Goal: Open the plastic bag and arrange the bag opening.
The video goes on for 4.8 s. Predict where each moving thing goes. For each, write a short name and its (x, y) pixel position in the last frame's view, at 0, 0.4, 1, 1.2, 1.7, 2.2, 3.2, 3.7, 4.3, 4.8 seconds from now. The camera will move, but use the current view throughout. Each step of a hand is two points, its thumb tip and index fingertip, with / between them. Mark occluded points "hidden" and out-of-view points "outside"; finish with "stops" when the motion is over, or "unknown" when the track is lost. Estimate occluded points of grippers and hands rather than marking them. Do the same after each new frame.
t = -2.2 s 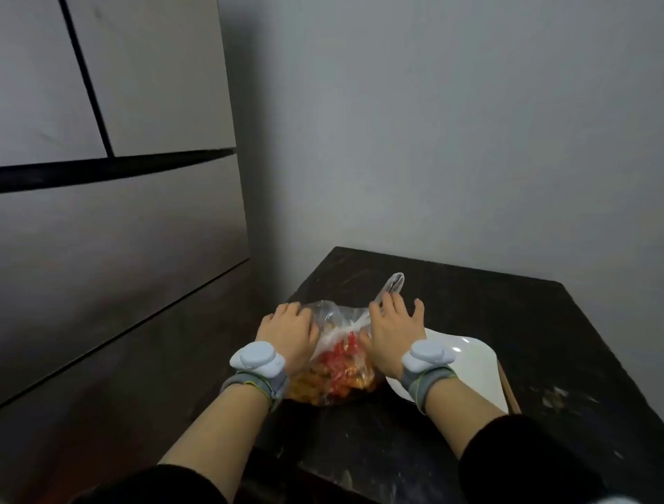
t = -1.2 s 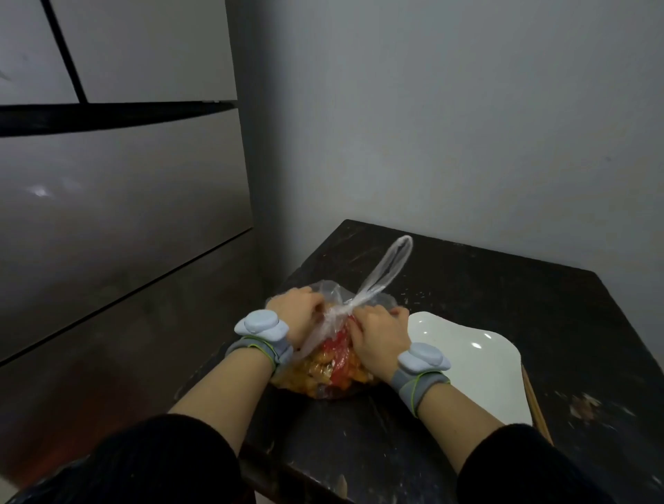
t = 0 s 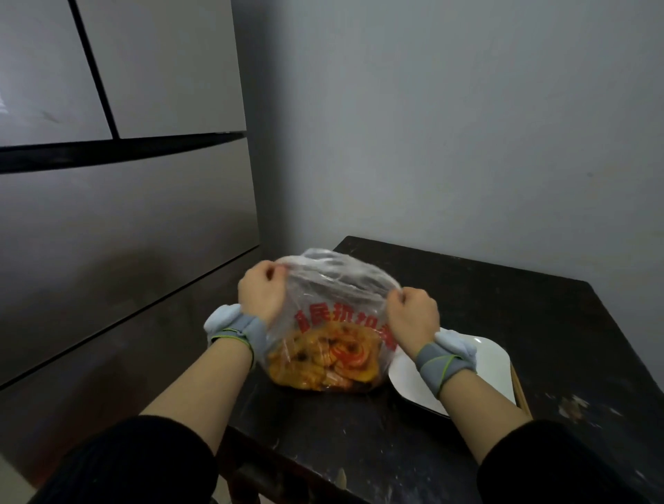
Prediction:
left hand: (280, 266)/(284, 271) (314, 266)/(317, 268) (309, 299)/(310, 291) (313, 277)/(334, 281) (347, 273)/(358, 263) (342, 267)/(326, 282) (290, 284)/(294, 283) (289, 298)/(283, 297) (287, 283)/(296, 283) (324, 315)/(317, 342)
right hand: (397, 289)/(398, 311) (394, 282)/(400, 298) (406, 254)/(397, 267) (411, 266)/(408, 271) (406, 279)/(395, 268) (371, 277)/(370, 293) (379, 282)/(374, 295) (368, 285)/(353, 286) (383, 282)/(375, 272) (392, 345)/(389, 329)

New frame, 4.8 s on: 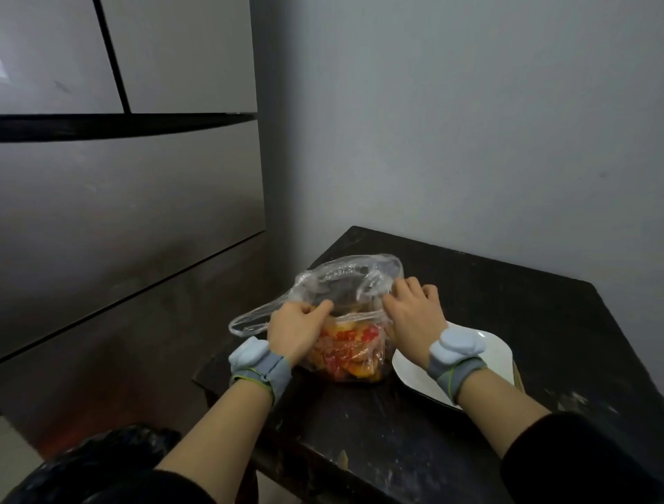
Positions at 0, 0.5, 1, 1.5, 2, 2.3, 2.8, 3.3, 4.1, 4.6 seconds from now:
clear plastic bag with red print: (348, 320) (346, 330) (336, 332) (345, 324) (344, 332) (346, 332) (349, 329) (345, 336) (348, 327) (351, 325)
left hand: (332, 302)/(323, 329) (321, 348)/(308, 329) (322, 339)/(319, 333) (294, 329)/(300, 319) (293, 347)/(290, 333) (285, 323)/(282, 316) (323, 310)/(323, 278) (315, 299)/(307, 297) (305, 290)/(312, 292) (296, 283)/(289, 288)
right hand: (396, 336)/(394, 319) (374, 336)/(386, 320) (370, 311)/(383, 317) (400, 311)/(392, 302) (395, 309)/(386, 307) (401, 295)/(404, 293) (376, 310)/(380, 285) (378, 299)/(372, 306) (386, 296)/(387, 301) (402, 293)/(395, 290)

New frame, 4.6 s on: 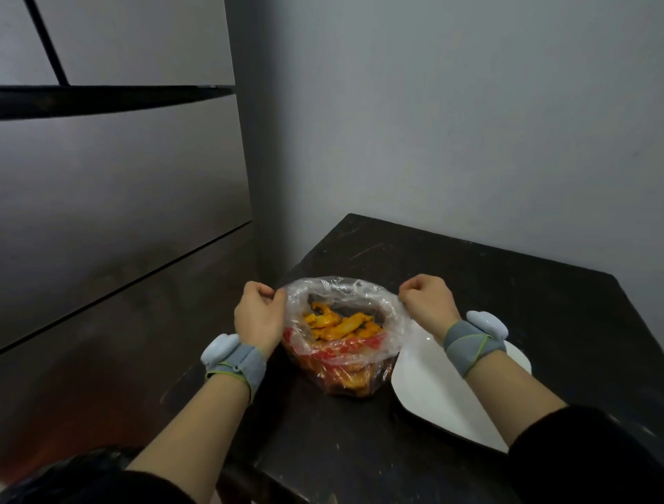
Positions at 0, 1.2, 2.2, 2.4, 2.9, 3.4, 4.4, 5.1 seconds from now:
pair of wooden chopsticks: (540, 403) (540, 403) (540, 403) (540, 403) (540, 403) (540, 403) (554, 443) (425, 369)
left hand: (280, 287)/(272, 292) (328, 349)/(330, 348) (275, 302)/(284, 300) (315, 308)/(310, 293) (324, 343)/(293, 294) (377, 404)/(377, 381) (378, 417)/(377, 415) (373, 405)/(387, 419)
right hand: (403, 296)/(395, 293) (399, 348)/(388, 350) (383, 310)/(396, 314) (382, 319)/(394, 321) (393, 325)/(390, 326) (478, 355)/(480, 350) (553, 448)/(551, 448) (421, 368)/(421, 383)

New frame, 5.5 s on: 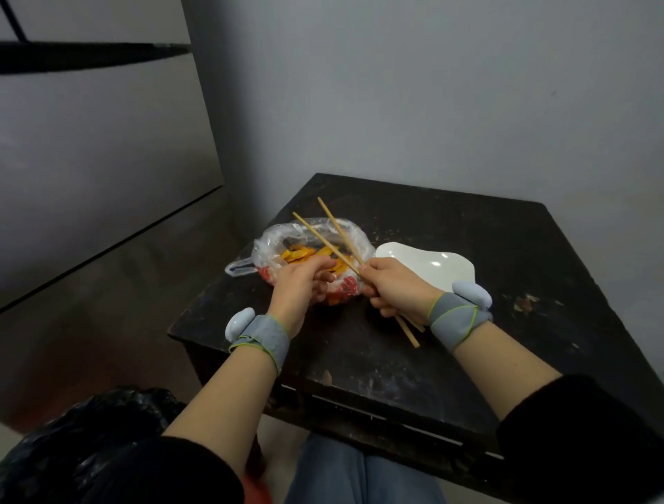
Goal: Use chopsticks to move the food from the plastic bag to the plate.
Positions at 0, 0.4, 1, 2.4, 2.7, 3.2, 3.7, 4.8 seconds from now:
pair of wooden chopsticks: (359, 273) (352, 285) (312, 244) (352, 239) (333, 241) (338, 256) (367, 254) (445, 269)
orange food strip: hidden hidden hidden (298, 251) (298, 251) (294, 247) (310, 227) (402, 270)
left hand: (329, 257)/(337, 265) (327, 258)/(331, 269) (300, 240)/(302, 244) (295, 284)/(281, 279) (295, 282)/(282, 277) (298, 283)/(284, 278) stops
right hand: (359, 264)/(364, 278) (345, 270)/(346, 292) (375, 227)/(370, 233) (343, 229)/(337, 239) (320, 226)/(318, 247) (319, 240)/(319, 254) (347, 236)/(344, 243) (423, 251)/(431, 272)

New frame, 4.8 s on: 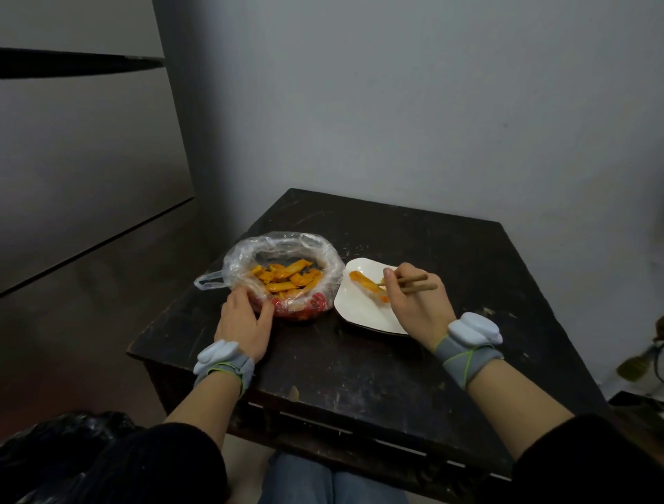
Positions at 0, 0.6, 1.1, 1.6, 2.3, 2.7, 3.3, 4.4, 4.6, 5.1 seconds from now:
pair of wooden chopsticks: (407, 284) (409, 236) (345, 256) (329, 272) (328, 258) (355, 242) (418, 241) (409, 247) (403, 231) (350, 256)
orange food strip: (367, 285) (387, 300) stops
orange food strip: (293, 269) (293, 269) (293, 269) (288, 266) (279, 255) (294, 238) (352, 236) (372, 290) (382, 290) (382, 290)
right hand: (388, 267)/(395, 286) (392, 217)/(383, 237) (323, 247)/(320, 255) (306, 256)/(301, 265) (310, 240)/(309, 257) (333, 216)/(332, 240) (399, 215)/(395, 236) (393, 234)/(392, 255) (380, 218)/(379, 236) (329, 245)/(327, 259)

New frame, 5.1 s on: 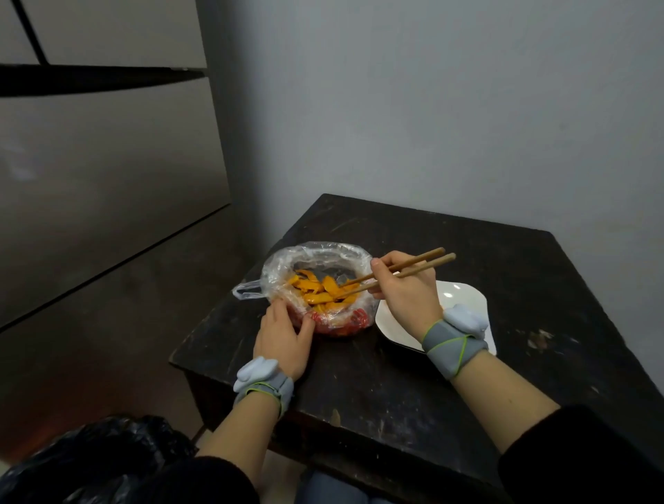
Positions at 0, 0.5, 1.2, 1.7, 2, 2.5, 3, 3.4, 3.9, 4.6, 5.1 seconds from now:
pair of wooden chopsticks: (398, 271) (396, 265) (374, 277) (384, 262) (409, 249) (495, 242) (539, 249) (472, 254) (480, 248) (410, 253) (398, 263)
orange food strip: (332, 286) (335, 285) (337, 277) (335, 267) (340, 263) (383, 252) (420, 294) (410, 321) stops
left hand: (308, 313)/(292, 306) (310, 312)/(293, 306) (310, 311)/(294, 305) (309, 310)/(293, 304) (310, 311)/(292, 305) (311, 312)/(296, 303) (314, 315)/(294, 303) (315, 314)/(291, 303) (315, 314)/(291, 300) (300, 314)/(305, 294) (299, 312)/(297, 296)
right hand: (375, 259)/(373, 274) (372, 253)/(373, 269) (357, 260)/(359, 277) (369, 240)/(369, 266) (391, 224)/(384, 252) (486, 221)/(473, 236) (521, 234)/(512, 250) (458, 239)/(455, 256) (461, 239)/(459, 252) (397, 232)/(389, 252) (382, 249)/(378, 263)

